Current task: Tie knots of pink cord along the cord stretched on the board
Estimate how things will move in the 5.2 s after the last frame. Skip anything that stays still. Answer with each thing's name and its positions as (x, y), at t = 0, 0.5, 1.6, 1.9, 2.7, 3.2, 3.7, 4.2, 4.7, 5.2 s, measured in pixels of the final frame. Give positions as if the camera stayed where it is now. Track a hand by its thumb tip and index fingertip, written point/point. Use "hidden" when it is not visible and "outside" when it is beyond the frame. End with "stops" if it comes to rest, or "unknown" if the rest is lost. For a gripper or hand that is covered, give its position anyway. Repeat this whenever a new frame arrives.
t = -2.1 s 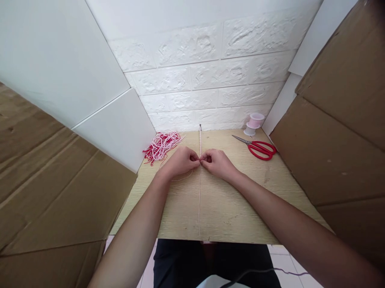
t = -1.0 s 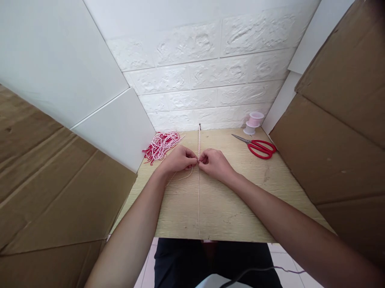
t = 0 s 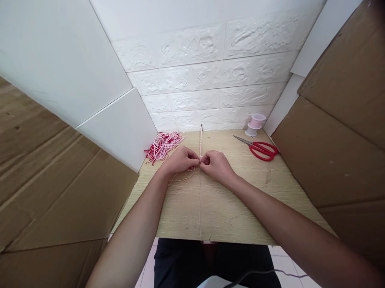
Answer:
thin pink knotting cord: (197, 166) (196, 167) (196, 166) (195, 166) (194, 166) (194, 166) (194, 166) (194, 166) (194, 165) (192, 158)
left hand: (198, 163)/(199, 167) (197, 163)/(198, 166) (197, 163)/(197, 166) (196, 162)/(196, 165) (196, 161)/(195, 165) (196, 162)/(196, 165) (196, 162)/(196, 165) (195, 162)/(196, 165) (196, 157)/(195, 162) (193, 143)/(193, 149)
right hand: (202, 164)/(203, 166) (203, 164)/(203, 165) (203, 163)/(203, 164) (204, 163)/(204, 163) (202, 163)/(202, 160) (203, 162)/(202, 162) (200, 162)/(201, 161) (204, 167)/(204, 165) (205, 165)/(205, 162) (205, 165)/(196, 153)

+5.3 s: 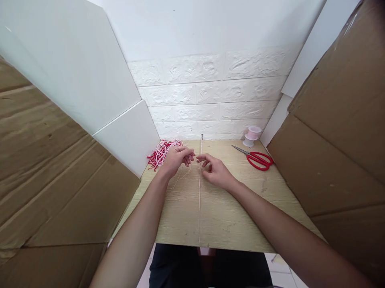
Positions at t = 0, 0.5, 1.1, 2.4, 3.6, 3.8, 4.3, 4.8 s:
thin pink knotting cord: (192, 166) (190, 166) (191, 168) (192, 171) (199, 172) stops
left hand: (195, 150)/(194, 156) (192, 150)/(192, 155) (192, 157)/(192, 161) (193, 159)/(194, 163) (198, 171)/(198, 174) (200, 173)/(199, 176) stops

